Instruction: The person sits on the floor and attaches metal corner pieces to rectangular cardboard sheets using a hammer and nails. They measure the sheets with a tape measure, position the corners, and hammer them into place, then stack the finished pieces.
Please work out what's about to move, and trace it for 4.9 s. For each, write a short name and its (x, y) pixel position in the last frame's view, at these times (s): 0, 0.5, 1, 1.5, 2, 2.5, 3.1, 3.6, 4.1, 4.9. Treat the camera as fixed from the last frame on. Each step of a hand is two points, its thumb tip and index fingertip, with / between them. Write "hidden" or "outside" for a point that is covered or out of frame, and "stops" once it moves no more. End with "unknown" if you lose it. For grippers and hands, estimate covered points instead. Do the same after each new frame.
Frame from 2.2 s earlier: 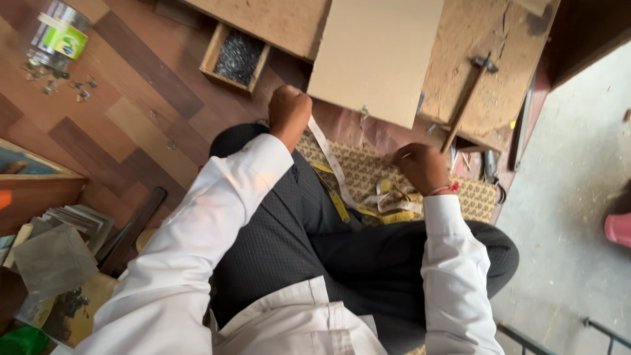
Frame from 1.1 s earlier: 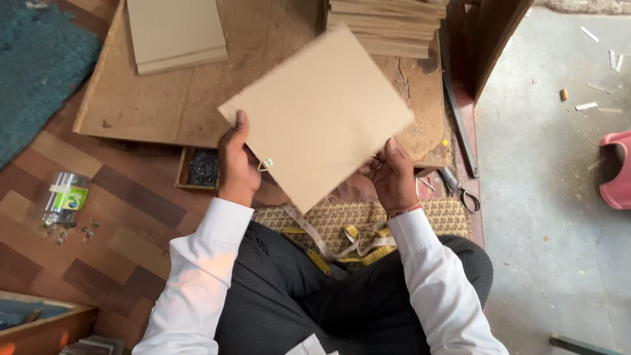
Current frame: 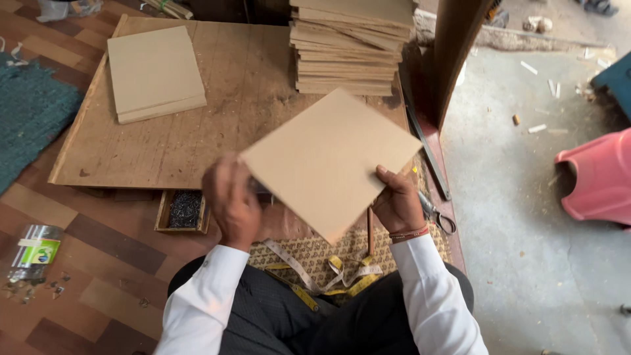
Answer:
tan rectangular board with metal hanger: (332, 163) outside (347, 4) hidden hidden hidden hidden hidden hidden hidden
tan rectangular board: (155, 69) (155, 69) (155, 69) (155, 69) (161, 88) (174, 84) (233, 110) (286, 156) (284, 161) (297, 181)
left hand: (255, 183)/(243, 171) (263, 179)/(255, 171) (254, 174)/(245, 166) (140, 119)/(105, 122) (142, 106)/(123, 104) (159, 106)/(162, 106) (229, 167)/(238, 159) (256, 188)/(251, 175) (305, 207)/(311, 197) (259, 200)/(247, 181)
right hand: (383, 166)/(372, 155) outside (324, 190)/(320, 186) (316, 210)/(314, 196) (311, 215)/(310, 202) (311, 213)/(309, 200) (322, 192)/(332, 166) (338, 187)/(334, 181) (349, 182)/(345, 176) (334, 195)/(337, 183)

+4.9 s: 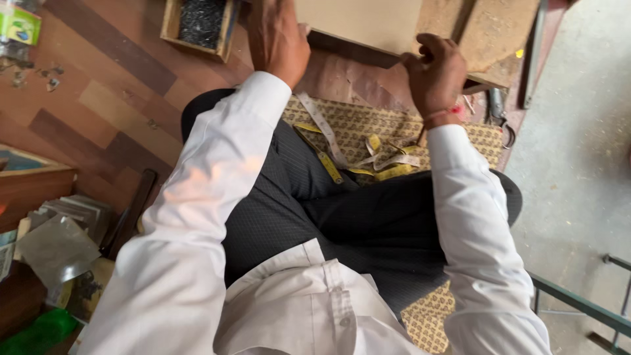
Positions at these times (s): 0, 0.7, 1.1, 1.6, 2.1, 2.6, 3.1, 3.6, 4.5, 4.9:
tan rectangular board: (360, 22) outside stops
yellow and white measuring tape: (357, 163) (357, 148) (365, 145) (369, 142) (367, 140) (366, 139) (367, 141) (368, 141) (352, 154) (352, 154)
left hand: (305, 33)/outside (333, 92)/(327, 83) (310, 51)/(307, 48) (290, 21)/(288, 16) (289, 22)/(291, 17) (289, 22)/(293, 19) (290, 23)/(294, 21) (290, 13)/(293, 12) (294, 12)/outside (307, 19)/outside
right hand: (401, 57)/(411, 41) (340, 96)/(341, 93) (360, 72)/(357, 73) (361, 43)/(360, 43) (357, 37)/(364, 31) (359, 36)/(362, 30) (363, 32)/(362, 30) (364, 18)/(363, 16) (385, 62)/(409, 30) (407, 35)/(408, 18)

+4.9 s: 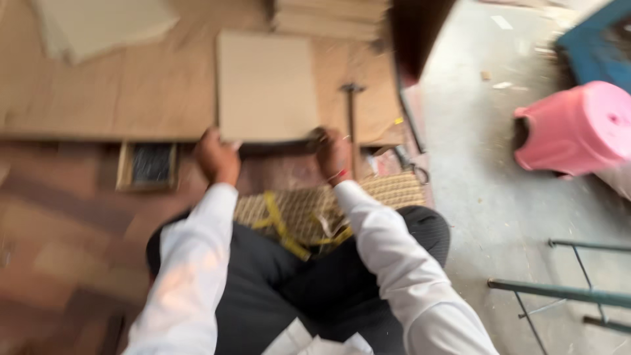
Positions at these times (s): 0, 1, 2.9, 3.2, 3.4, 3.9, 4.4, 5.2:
left hand: (241, 139)/(226, 130) (160, 155)/(155, 148) (74, 293)/(69, 295) (99, 276)/(95, 274) (35, 279)/(30, 270) (1, 254)/outside (48, 236)/(39, 240) (253, 161)/(251, 163)
right hand: (319, 130)/(315, 120) (344, 172)/(345, 163) (366, 166)/(364, 163) (364, 162)/(361, 158) (368, 164)/(365, 159) (348, 177)/(350, 174) (321, 192)/(322, 186) (275, 164)/(272, 168)

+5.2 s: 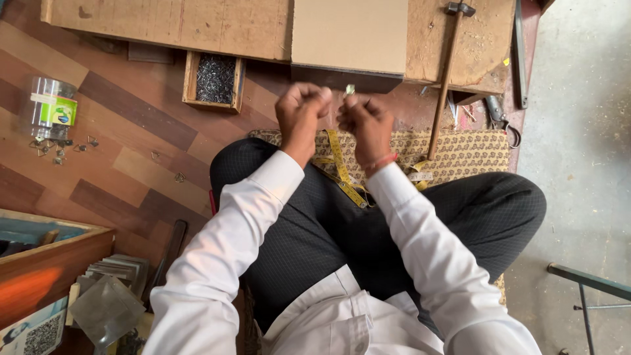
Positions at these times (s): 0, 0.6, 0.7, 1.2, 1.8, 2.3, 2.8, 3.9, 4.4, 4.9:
wooden-handled hammer: (445, 81) (445, 81) (445, 81) (445, 81) (445, 81) (445, 81) (445, 81) (445, 81) (445, 81) (435, 69)
small metal triangle hanger: (350, 90) (351, 63) (351, 63) (350, 65) (350, 65) (350, 64) (351, 64) (348, 65) stops
left hand: (327, 91)/(325, 93) (327, 41)/(329, 38) (336, 45)/(337, 45) (346, 55)/(347, 56) (346, 44)/(347, 42) (347, 51)/(347, 50) (345, 45)/(348, 43) (346, 59)/(346, 62) stops
right hand: (350, 98)/(345, 102) (351, 66)/(349, 73) (352, 66)/(348, 73) (353, 68)/(348, 74) (351, 68)/(348, 73) (352, 68)/(348, 73) (352, 68)/(349, 74) (351, 68)/(349, 76) (358, 72)/(356, 75) (423, 99)/(417, 101)

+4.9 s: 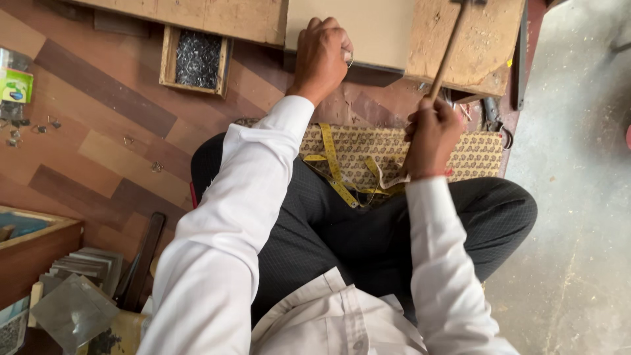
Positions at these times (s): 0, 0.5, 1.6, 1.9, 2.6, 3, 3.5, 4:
wooden-handled hammer: (441, 71) (374, 103) (414, 101) (425, 100) (426, 95) stops
small metal triangle hanger: (349, 61) (349, 60) (334, 82) (331, 88) (351, 101) (351, 93) (353, 57) (351, 54)
left hand: (342, 50)/(345, 55) (342, 46)/(344, 53) (339, 57)/(341, 54) (322, 91)/(326, 89) (344, 94)/(347, 96) (346, 85)/(346, 89) (335, 52)/(342, 43) (342, 57)/(350, 49)
right hand: (424, 101)/(417, 102) (385, 150)/(392, 125) (405, 139)/(408, 117) (413, 133)/(423, 122) (372, 113)/(377, 100) (352, 95)/(348, 98) (354, 60)/(346, 66) (351, 60)/(343, 68)

